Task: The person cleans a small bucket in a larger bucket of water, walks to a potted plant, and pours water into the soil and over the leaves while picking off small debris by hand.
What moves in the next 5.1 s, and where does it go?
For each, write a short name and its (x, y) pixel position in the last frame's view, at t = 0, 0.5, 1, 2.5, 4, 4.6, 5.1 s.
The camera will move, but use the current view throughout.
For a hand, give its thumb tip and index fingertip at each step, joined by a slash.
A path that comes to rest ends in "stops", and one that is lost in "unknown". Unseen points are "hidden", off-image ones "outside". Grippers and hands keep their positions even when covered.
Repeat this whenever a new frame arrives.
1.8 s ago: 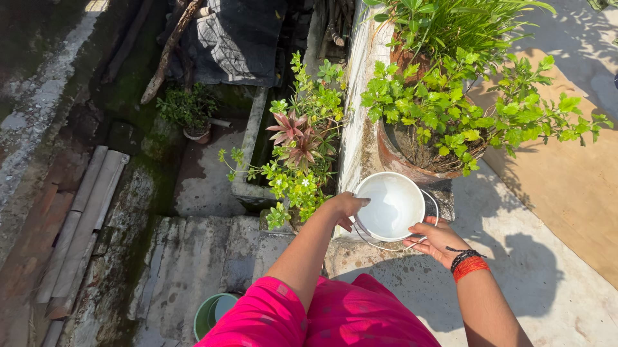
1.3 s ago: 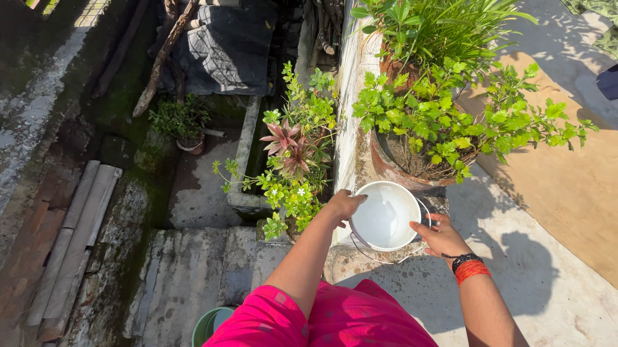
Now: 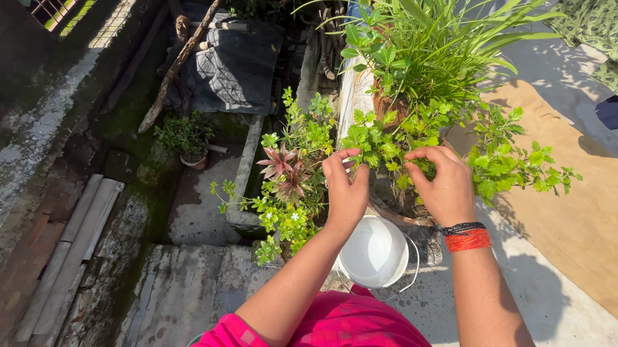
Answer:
left hand: (363, 167)/(354, 153) (384, 167)/(384, 150) (379, 183)/(371, 167) (360, 184)/(356, 157) (361, 180)/(358, 155) (345, 179)/(342, 155) (371, 177)/(364, 157)
right hand: (410, 164)/(413, 153) (453, 166)/(456, 159) (443, 174)/(440, 164) (374, 188)/(387, 165) (385, 183)/(384, 172) (389, 195)/(393, 187) (378, 192)/(380, 180)

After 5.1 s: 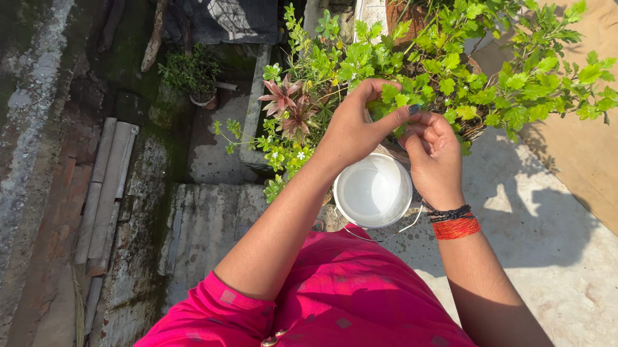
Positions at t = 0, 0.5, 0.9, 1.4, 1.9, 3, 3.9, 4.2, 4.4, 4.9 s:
left hand: (399, 114)/(389, 90) (368, 123)/(348, 108) (368, 124)/(358, 102) (367, 130)/(399, 102) (458, 114)/(449, 80) (396, 160)/(411, 130) (417, 150)/(421, 137) (423, 146)/(422, 135) (418, 128)/(413, 125) (437, 121)/(411, 103)
right hand: (406, 132)/(409, 117) (444, 145)/(446, 128) (413, 158)/(399, 139) (469, 135)/(464, 116) (451, 142)/(459, 125) (444, 155)/(442, 145) (437, 160)/(445, 142) (441, 162)/(448, 139) (435, 154)/(442, 140) (416, 138)/(446, 123)

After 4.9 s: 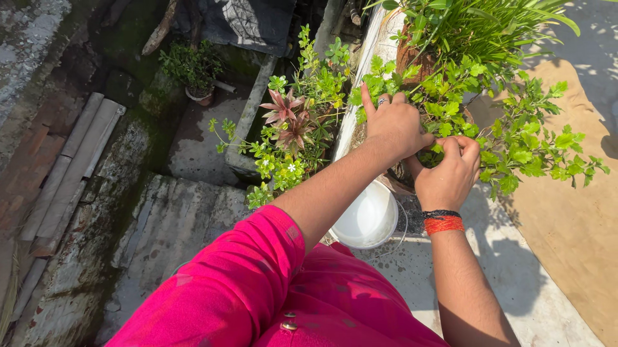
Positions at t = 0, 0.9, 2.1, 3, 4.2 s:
left hand: (430, 144)/(407, 123) (428, 138)/(417, 121) (389, 154)/(383, 146) (417, 158)/(426, 135) (460, 163)/(482, 141)
right hand: (407, 157)/(438, 147) (422, 154)/(439, 150) (428, 169)/(433, 163) (541, 206)/(527, 204) (486, 182)/(491, 157)

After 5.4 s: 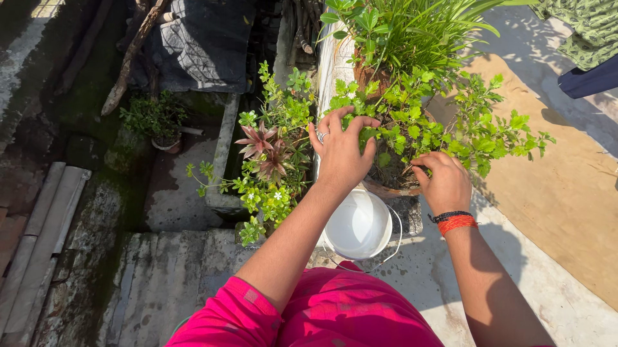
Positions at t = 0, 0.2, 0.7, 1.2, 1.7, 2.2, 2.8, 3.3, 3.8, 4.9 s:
left hand: (371, 145)/(374, 127) (376, 142)/(380, 125) (378, 142)/(383, 126) (381, 143)/(386, 125) (387, 143)/(393, 126) (406, 145)/(414, 129) (420, 151)/(428, 135) (414, 165)/(426, 149) (409, 180)/(398, 175) (376, 171)/(391, 159)
right hand: (415, 171)/(414, 163) (418, 168)/(421, 164) (408, 174)/(414, 158) (422, 178)/(427, 165) (434, 173)/(432, 168) (449, 186)/(447, 183) (511, 183)/(508, 173) (496, 190)/(505, 184) (443, 189)/(438, 172) (440, 182)/(450, 169)

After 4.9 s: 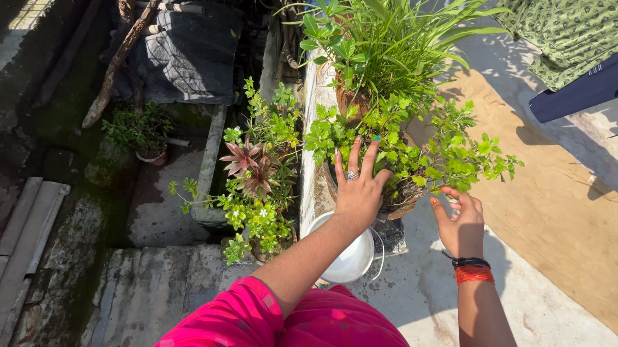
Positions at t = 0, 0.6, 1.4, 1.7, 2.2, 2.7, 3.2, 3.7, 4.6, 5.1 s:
left hand: (372, 189)/(387, 178) (422, 197)/(413, 164) (367, 178)/(350, 150) (367, 177)/(350, 150) (367, 179)/(352, 151) (370, 179)/(354, 150) (431, 200)/(433, 177) (383, 179)/(395, 160) (357, 188)/(369, 167) (354, 187)/(364, 165)
right hand: (434, 202)/(444, 189) (413, 204)/(419, 192) (410, 192)/(411, 177) (414, 192)/(412, 183) (409, 191)/(410, 185) (425, 190)/(425, 187) (472, 197)/(474, 190) (403, 190)/(413, 174) (385, 192)/(390, 182) (390, 188)/(396, 182)

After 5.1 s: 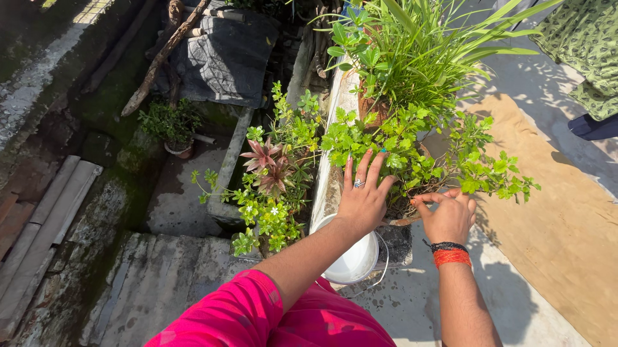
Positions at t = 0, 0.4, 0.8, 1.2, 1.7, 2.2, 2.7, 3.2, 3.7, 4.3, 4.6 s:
left hand: (377, 200)/(389, 179) (379, 201)/(391, 179) (385, 205)/(393, 180) (412, 201)/(403, 177) (405, 199)/(398, 180) (407, 199)/(402, 180) (407, 199)/(402, 180) (424, 189)/(435, 169) (456, 181)/(481, 162) (435, 177)/(445, 168) (437, 179)/(447, 166)
right hand: (414, 203)/(420, 198) (411, 200)/(415, 195) (419, 207)/(430, 202) (419, 217)/(423, 207) (477, 219)/(475, 208) (463, 236)/(474, 227) (462, 225)/(471, 221) (488, 206)/(499, 190) (479, 197)/(496, 177) (454, 185)/(477, 174) (455, 190)/(483, 175)

